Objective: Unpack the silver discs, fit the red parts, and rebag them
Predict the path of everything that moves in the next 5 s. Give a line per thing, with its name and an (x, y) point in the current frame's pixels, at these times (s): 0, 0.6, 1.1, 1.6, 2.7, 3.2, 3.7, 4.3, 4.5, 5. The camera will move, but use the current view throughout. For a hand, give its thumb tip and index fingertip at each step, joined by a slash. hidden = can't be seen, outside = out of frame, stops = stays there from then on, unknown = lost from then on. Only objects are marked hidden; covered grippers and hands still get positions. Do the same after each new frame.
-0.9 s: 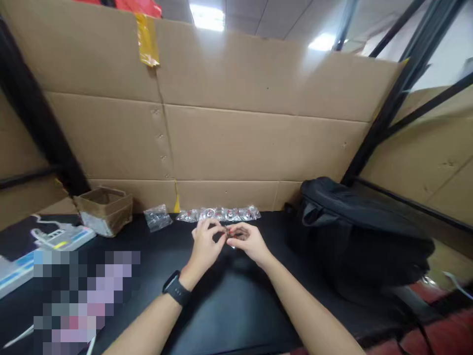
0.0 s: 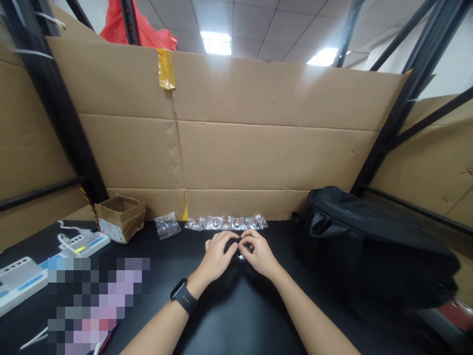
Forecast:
silver disc with red part: (235, 245) (237, 247) (233, 249) (230, 251) (229, 238) (229, 236) (233, 239) stops
silver disc with red part: (241, 253) (242, 253) (243, 255) (241, 252) (244, 240) (237, 236) (237, 239) stops
left hand: (235, 243)/(240, 240) (236, 244)/(240, 246) (241, 250)/(240, 252) (231, 247)/(234, 249) (227, 236)/(228, 236) (228, 235)/(228, 235) (232, 239)/(232, 240) stops
right hand: (241, 246)/(238, 249) (243, 243)/(242, 246) (242, 246)/(240, 248) (245, 246)/(241, 240) (248, 238)/(246, 239) (243, 239)/(241, 239) (239, 242)/(239, 241) (236, 246)/(235, 232) (235, 252)/(236, 232) (234, 252)/(236, 233)

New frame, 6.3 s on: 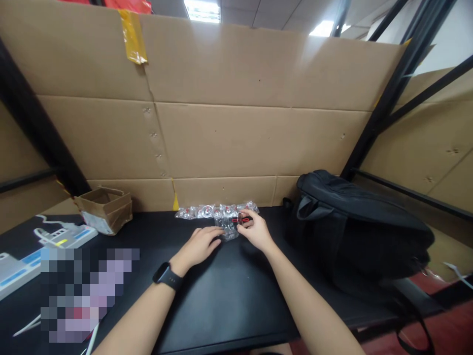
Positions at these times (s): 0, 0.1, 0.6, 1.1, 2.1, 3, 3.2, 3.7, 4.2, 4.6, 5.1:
silver disc with red part: (237, 220) (237, 221) (231, 234) (228, 236) (223, 234) stops
silver disc with red part: (241, 220) (241, 221) (234, 233) (231, 237) (226, 235) stops
clear plastic bag: (227, 231) (228, 231) (220, 232) (218, 232) (218, 230) (219, 230) (220, 230) (223, 237) (224, 243) (226, 239) (225, 229)
left hand: (220, 240)/(227, 233) (225, 241)/(232, 235) (222, 239)/(227, 234) (216, 236)/(223, 233) (217, 236)/(223, 227) (220, 247)/(226, 225) (220, 247)/(227, 226) (221, 251)/(233, 227) (221, 253)/(229, 223) (217, 239)/(220, 232) (217, 234)/(217, 239)
right hand: (239, 227)/(239, 212) (238, 228)/(238, 214) (235, 242)/(232, 236) (230, 244)/(228, 237) (227, 242)/(227, 239) (225, 240)/(229, 233) (224, 239)/(230, 232) (229, 236)/(229, 227) (229, 234)/(230, 225) (237, 237)/(232, 228) (236, 229)/(236, 233)

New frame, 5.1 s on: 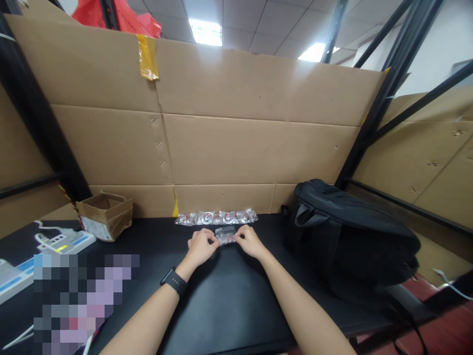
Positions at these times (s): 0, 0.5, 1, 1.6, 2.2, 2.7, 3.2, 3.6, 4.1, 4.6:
clear plastic bag: (225, 236) (224, 238) (226, 236) (198, 222) (186, 218) stops
left hand: (217, 241)/(216, 246) (216, 242)/(219, 235) (219, 241)/(222, 239) (193, 222)/(193, 222) (184, 218)/(180, 214) (196, 247)/(195, 235) (197, 253)/(199, 240) (196, 255)/(199, 240) (198, 254)/(201, 239) (198, 251)/(202, 239)
right hand: (235, 236)/(235, 240) (234, 244)/(224, 235) (230, 238)/(227, 232) (232, 237)/(231, 223) (235, 240)/(232, 231) (233, 246)/(235, 233) (232, 245)/(234, 232) (233, 245)/(236, 232) (240, 221)/(248, 213) (240, 222)/(246, 212)

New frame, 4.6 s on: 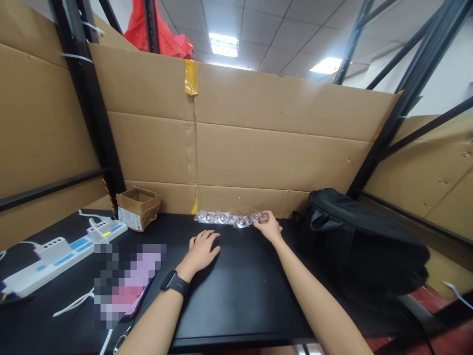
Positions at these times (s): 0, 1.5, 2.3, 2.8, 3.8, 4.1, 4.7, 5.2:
clear plastic bag: (259, 218) (233, 236) (237, 237) (236, 240) (238, 236) (213, 239) (183, 227) (183, 227)
silver disc with red part: (261, 217) (237, 237) (235, 239) (232, 244) (238, 262) stops
silver disc with red part: (259, 218) (236, 237) (233, 239) (231, 244) (232, 257) stops
left hand: (218, 246)/(221, 236) (216, 232)/(214, 229) (224, 237)/(225, 235) (227, 242)/(227, 242) (226, 238)/(216, 222) (197, 237)/(194, 220) (203, 217)/(199, 215) (205, 214)/(203, 217)
right hand: (255, 222)/(260, 215) (240, 236)/(241, 235) (241, 239)/(239, 235) (237, 241)/(239, 241) (242, 235)/(245, 228) (244, 235)/(246, 229) (250, 233)/(250, 226) (251, 233)/(250, 226)

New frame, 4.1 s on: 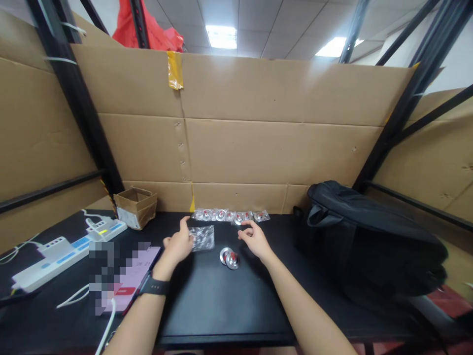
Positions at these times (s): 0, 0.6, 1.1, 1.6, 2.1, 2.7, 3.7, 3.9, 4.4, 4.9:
silver disc with red part: hidden hidden hidden (229, 235) (234, 230) (236, 233) (231, 229) (231, 229) (235, 234) (237, 227)
silver disc with red part: hidden hidden hidden (229, 236) (234, 230) (237, 234) (231, 230) (232, 230) (236, 234) (236, 228)
clear plastic bag: (200, 214) (200, 214) (201, 215) (229, 234) (233, 228) (237, 232) (231, 227) (231, 226) (234, 229) (179, 221)
clear plastic bag: (202, 238) (167, 226) stops
left hand: (192, 235)/(189, 218) (199, 215)/(195, 213) (201, 212)/(199, 215) (228, 226)/(226, 226) (230, 227)/(228, 227) (234, 236)/(235, 229) (227, 230)/(225, 223) (227, 230)/(224, 223) (232, 235)/(231, 229) (178, 212)/(181, 209)
right hand: (239, 233)/(241, 226) (246, 231)/(246, 223) (246, 231)/(246, 224) (233, 236)/(231, 232) (239, 228)/(241, 229) (244, 241)/(237, 230) (241, 232)/(243, 228) (240, 231)/(240, 228) (237, 235)/(236, 235) (242, 229)/(242, 229)

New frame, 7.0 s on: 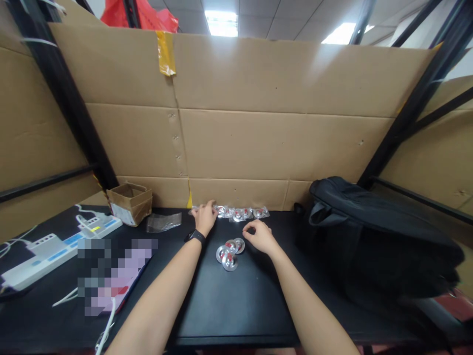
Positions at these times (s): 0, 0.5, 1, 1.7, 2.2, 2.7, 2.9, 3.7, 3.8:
clear plastic bag with silver discs: (210, 211) (210, 210) (225, 214) (235, 224) (236, 220) (238, 219) (235, 220) (238, 236) (238, 233)
left hand: (217, 211)/(216, 202) (213, 209)/(212, 204) (221, 209)/(218, 201) (237, 232)/(239, 220) (231, 225)/(236, 218) (231, 224)/(233, 226) (223, 217)/(224, 219) (218, 226)/(220, 221) (220, 227)/(224, 224)
right hand: (245, 233)/(244, 232) (245, 233)/(243, 233) (241, 231)/(239, 217) (242, 220)/(237, 220) (238, 225)/(235, 217) (243, 220)/(239, 219) (242, 221)/(239, 219) (246, 230)/(243, 228) (247, 228)/(244, 225)

